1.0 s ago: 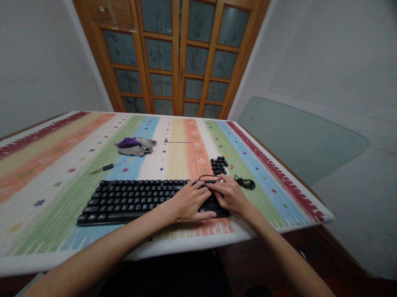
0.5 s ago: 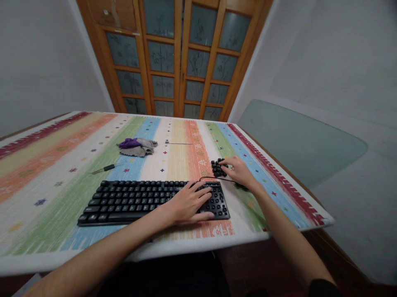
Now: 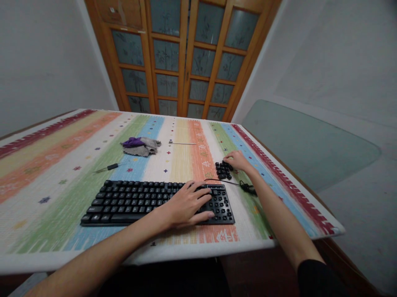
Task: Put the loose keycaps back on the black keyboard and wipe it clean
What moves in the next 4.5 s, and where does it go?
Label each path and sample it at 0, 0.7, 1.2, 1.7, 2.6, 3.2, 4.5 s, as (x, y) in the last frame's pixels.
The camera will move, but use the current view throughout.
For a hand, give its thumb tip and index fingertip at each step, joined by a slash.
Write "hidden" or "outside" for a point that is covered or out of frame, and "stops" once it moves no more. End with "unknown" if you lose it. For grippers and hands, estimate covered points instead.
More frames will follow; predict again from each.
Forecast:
black keycap: (225, 161) (219, 179) (219, 190) (221, 190) hidden hidden hidden
left hand: (214, 216)/(212, 199) (215, 215)/(213, 203) (218, 216)/(217, 203) (221, 213)/(218, 202) (227, 219)/(222, 199) (218, 214)/(216, 195) (207, 208)/(210, 195)
right hand: (224, 159)/(222, 162) (220, 180)/(217, 181) (221, 192)/(215, 191) (221, 190)/(216, 190) (220, 190)/(217, 197) (229, 177)/(226, 176) (229, 171)/(227, 167)

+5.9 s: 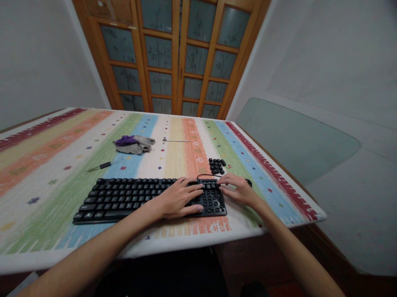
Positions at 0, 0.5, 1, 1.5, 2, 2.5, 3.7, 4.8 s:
black keycap: hidden hidden hidden (211, 160) (211, 160) (211, 159) (205, 191) (205, 195)
right hand: (220, 187)/(216, 186) (219, 188)/(215, 184) (219, 188)/(215, 186) (226, 167)/(222, 162) (215, 161)/(212, 159) (213, 160)/(210, 161) (208, 194)/(202, 194) (206, 198)/(205, 196)

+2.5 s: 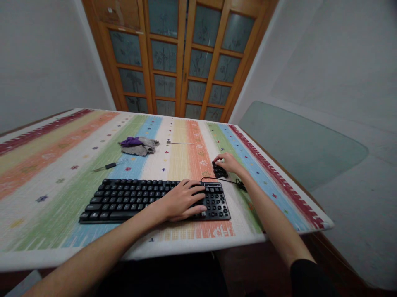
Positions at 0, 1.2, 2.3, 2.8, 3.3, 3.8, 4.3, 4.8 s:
black keycap: (214, 163) (209, 195) (209, 198) (207, 198) hidden hidden hidden hidden
black keycap: hidden hidden hidden hidden hidden (217, 164) (216, 167) (213, 194)
left hand: (207, 209)/(206, 199) (205, 209)/(207, 198) (209, 215)/(211, 198) (211, 217)/(210, 198) (208, 205)/(209, 192) (202, 196)/(210, 181) (204, 202)/(207, 194) (207, 208)/(211, 199)
right hand: (216, 163)/(213, 164) (212, 197)/(206, 198) (209, 202)/(208, 199) (208, 201)/(207, 201) (219, 168)/(217, 168) (217, 162)/(217, 164) (217, 168)/(215, 170) (215, 197)/(210, 195)

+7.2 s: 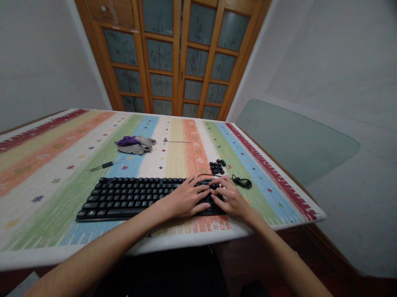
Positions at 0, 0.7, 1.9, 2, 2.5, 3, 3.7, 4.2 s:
black keycap: hidden hidden hidden hidden (218, 160) (219, 159) (214, 192) (215, 190)
right hand: (212, 194)/(211, 196) (212, 194)/(213, 198) (219, 168)/(215, 168) (220, 162)/(217, 163) (220, 160)/(217, 162) (220, 159)/(217, 160) (217, 193)/(214, 192) (217, 192)/(214, 190)

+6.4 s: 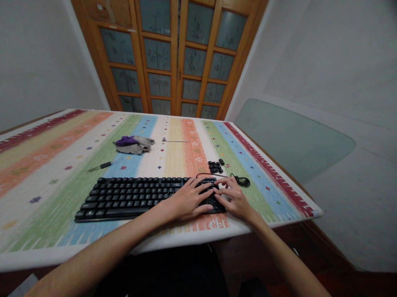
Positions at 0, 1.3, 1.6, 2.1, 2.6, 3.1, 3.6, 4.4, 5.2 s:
long black keycap: (221, 162) (221, 162) (221, 162) (221, 162) (221, 162) (221, 162) (222, 162) (220, 192) (220, 194)
right hand: (216, 194)/(212, 194) (215, 193)/(212, 195) (216, 193)/(213, 196) (215, 193)/(215, 197) (218, 188)/(214, 188) (224, 162)/(222, 159) (222, 164)/(220, 161) (219, 196)/(217, 190) (221, 195)/(217, 194)

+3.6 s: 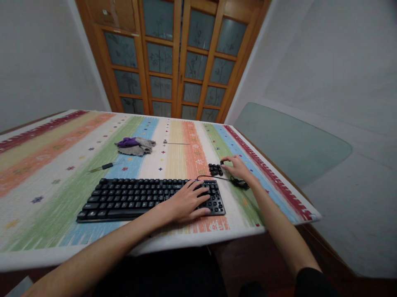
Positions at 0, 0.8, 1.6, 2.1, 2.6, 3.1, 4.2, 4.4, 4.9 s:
long black keycap: (222, 164) (221, 194) (221, 196) (220, 196) (221, 196) (222, 195) hidden hidden hidden
left hand: (210, 212)/(210, 199) (219, 210)/(220, 198) (220, 215)/(219, 197) (221, 214)/(220, 198) (221, 214)/(221, 199) (221, 216)/(222, 200) (198, 196)/(198, 197) (197, 196)/(195, 198) (201, 200)/(196, 200)
right hand: (221, 166)/(220, 163) (219, 198)/(217, 193) (221, 197)/(217, 196) (221, 198)/(217, 197) (224, 195)/(221, 192) (222, 195)/(218, 195) (216, 167)/(214, 168) (211, 164)/(210, 166) (210, 165)/(209, 167)

